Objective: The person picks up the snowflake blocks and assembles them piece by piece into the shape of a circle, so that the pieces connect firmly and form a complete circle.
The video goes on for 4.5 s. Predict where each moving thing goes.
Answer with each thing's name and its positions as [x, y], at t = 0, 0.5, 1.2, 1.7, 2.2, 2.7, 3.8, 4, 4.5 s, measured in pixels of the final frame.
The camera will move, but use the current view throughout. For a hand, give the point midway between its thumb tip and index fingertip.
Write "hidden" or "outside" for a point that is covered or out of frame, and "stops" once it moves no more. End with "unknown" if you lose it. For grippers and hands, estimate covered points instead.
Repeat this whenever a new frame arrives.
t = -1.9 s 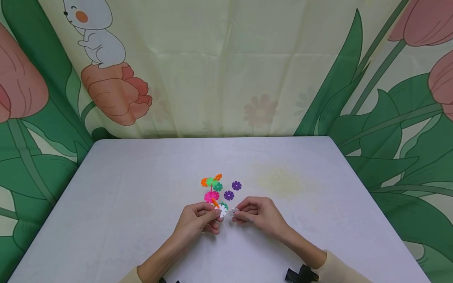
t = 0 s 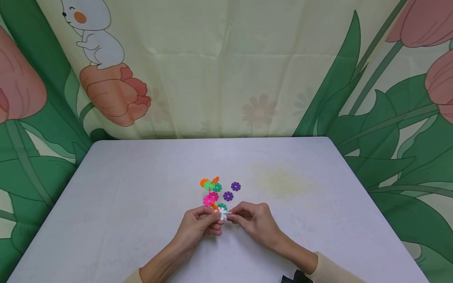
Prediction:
multicolored snowflake block chain: [209, 201] [210, 196] [206, 188] [205, 187] [204, 188] [206, 189] [205, 192] stops
white snowflake block: [227, 214] [227, 210] [220, 207] [218, 206] [218, 206] [221, 208] stops
teal snowflake block: [222, 206] [222, 206] [222, 206] [223, 207] [227, 211] [230, 214] stops
left hand: [223, 216] [226, 215] [216, 209] [214, 208] [216, 207] [218, 209] [220, 212] stops
right hand: [230, 219] [230, 215] [228, 215] [222, 210] [230, 212] [232, 216] [234, 212] stops

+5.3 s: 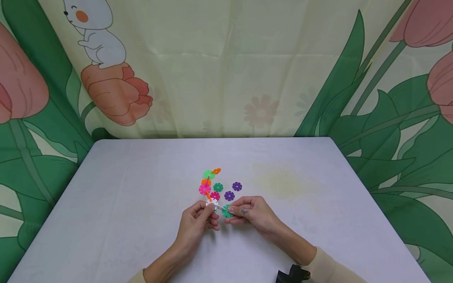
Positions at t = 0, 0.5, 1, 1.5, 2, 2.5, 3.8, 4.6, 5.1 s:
multicolored snowflake block chain: [205, 189] [210, 184] [207, 180] [209, 179] stops
teal snowflake block: [228, 211] [225, 211] [220, 207] [219, 207] [219, 209] stops
purple snowflake block: [237, 186] [237, 186] [237, 186] [237, 186] [240, 186] [237, 201] [230, 210] stops
left hand: [217, 209] [220, 210] [223, 210] [222, 209] [223, 210] [224, 211] [223, 213] stops
right hand: [230, 210] [230, 212] [224, 209] [243, 186] [242, 189] [241, 202] [232, 215] stops

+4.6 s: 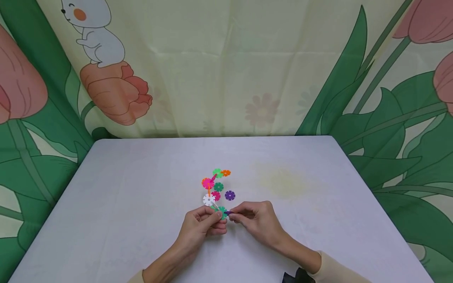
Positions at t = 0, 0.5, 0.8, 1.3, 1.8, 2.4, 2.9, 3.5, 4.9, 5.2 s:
multicolored snowflake block chain: [208, 183] [210, 182] [211, 181] [204, 172] [207, 175] [207, 175] [207, 175] [210, 176] [212, 168] [212, 166]
white snowflake block: [214, 207] [215, 205] [214, 204] [205, 193] [210, 197] [209, 197] [209, 198] [212, 200] [208, 190] [205, 187]
teal snowflake block: [221, 213] [221, 211] [220, 209] [210, 200] [215, 203] [214, 204] [215, 204] [217, 207] [211, 197] [206, 194]
purple snowflake block: [228, 213] [228, 212] [227, 210] [218, 202] [223, 206] [223, 205] [224, 206] [225, 209] [218, 202] [213, 199]
purple snowflake block: [230, 195] [230, 195] [230, 195] [230, 195] [232, 195] [236, 203] [234, 213] [234, 213] [224, 207] [219, 207]
left hand: [225, 216] [224, 215] [224, 212] [215, 202] [219, 206] stops
right hand: [231, 217] [230, 217] [229, 215] [230, 206] [233, 199] [239, 206] [235, 215] [236, 215] [226, 208] [221, 206]

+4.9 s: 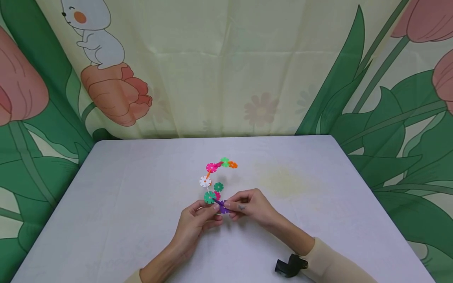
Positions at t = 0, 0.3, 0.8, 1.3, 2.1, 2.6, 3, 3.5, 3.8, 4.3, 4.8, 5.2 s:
multicolored snowflake block chain: [212, 167] [212, 166] [199, 162] [203, 167] [210, 168] [209, 170] [208, 169] [208, 171] [211, 170] [218, 165] [211, 168] [213, 167]
white snowflake block: [207, 189] [204, 186] [192, 181] [193, 185] [202, 187] [201, 189] [200, 189] [201, 191] [202, 190] [204, 182] [198, 183] [199, 184]
teal snowflake block: [210, 197] [206, 194] [194, 189] [194, 193] [203, 195] [203, 197] [202, 198] [202, 199] [204, 198] [203, 190] [197, 191] [198, 192]
purple snowflake block: [217, 202] [213, 199] [201, 194] [200, 198] [210, 200] [209, 202] [208, 202] [209, 204] [210, 203] [207, 197] [202, 198] [202, 198]
purple snowflake block: [224, 207] [218, 207] [209, 199] [207, 204] [217, 206] [216, 208] [216, 208] [217, 210] [217, 208] [213, 205] [207, 205] [208, 205]
light green snowflake block: [215, 210] [215, 210] [215, 210] [216, 211] [227, 207] [226, 206] [224, 208] [224, 209] [224, 207] [219, 208] stops
left hand: [221, 207] [221, 208] [210, 200] [209, 205] [219, 208] [219, 209] [217, 211] [218, 213] [219, 211] [216, 207] [210, 207] [211, 208]
right hand: [226, 208] [220, 206] [216, 211] [218, 214] [229, 211] [228, 209] [227, 212] [227, 214] [227, 212] [222, 212] [216, 200] [221, 201]

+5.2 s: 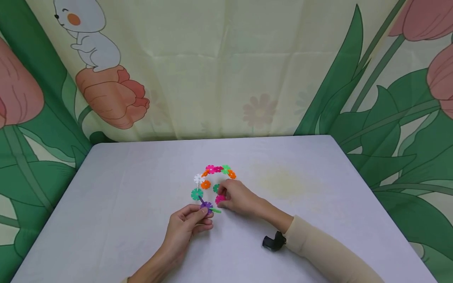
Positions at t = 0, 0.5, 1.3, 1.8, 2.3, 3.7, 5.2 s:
white snowflake block: [197, 186] [197, 185] [199, 186] [201, 188] [200, 190] [201, 181] [193, 177]
teal snowflake block: [197, 194] [197, 193] [199, 194] [201, 196] [199, 198] [198, 189] [191, 184]
purple snowflake block: [201, 200] [201, 200] [203, 201] [205, 204] [203, 205] [201, 196] [193, 192]
purple snowflake block: [207, 208] [207, 206] [209, 208] [210, 211] [208, 212] [205, 204] [195, 200]
light green snowflake block: [216, 211] [215, 209] [217, 211] [219, 214] [217, 217] [212, 209] [202, 205]
pink snowflake block: [220, 200] [226, 209] [226, 217] [228, 219] [226, 221] [219, 214] [210, 210]
dark green snowflake block: [217, 189] [217, 189] [217, 189] [217, 189] [217, 189] [217, 189] [225, 194]
right hand: [220, 203] [228, 211] [229, 217] [229, 219] [227, 220] [221, 212] [227, 195]

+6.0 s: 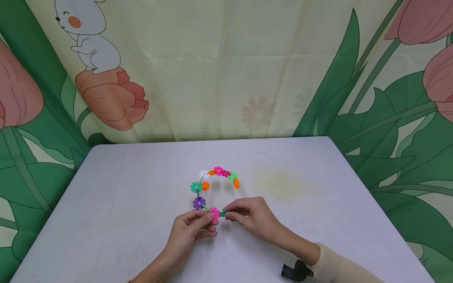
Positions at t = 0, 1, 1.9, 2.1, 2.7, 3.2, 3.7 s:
multicolored snowflake block chain: [219, 171] [216, 171] [210, 164] [212, 163] [213, 164] [212, 164] [216, 167]
white snowflake block: [199, 180] [196, 182] [189, 174] [190, 173] [192, 175] [191, 174] [194, 176]
teal snowflake block: [196, 187] [194, 189] [186, 181] [186, 181] [187, 182] [186, 182] [190, 183]
purple snowflake block: [197, 195] [196, 197] [187, 189] [188, 190] [189, 191] stops
purple snowflake block: [200, 203] [198, 206] [187, 198] [188, 198] [189, 199] [188, 200] [192, 200]
light green snowflake block: [206, 208] [205, 211] [195, 203] [196, 204] [196, 206] stops
pink snowflake block: [214, 214] [212, 218] [202, 208] [203, 208] [204, 210] stops
dark green snowflake block: [224, 213] [221, 217] [212, 207] [213, 208] [214, 210] stops
orange snowflake block: [205, 186] [205, 186] [205, 186] [205, 186] [205, 186] [218, 193] [229, 213]
left hand: [216, 217] [215, 219] [207, 211] [208, 211] [209, 213] stops
right hand: [226, 216] [222, 220] [217, 198] [211, 188] [207, 186] [222, 194] [231, 213]

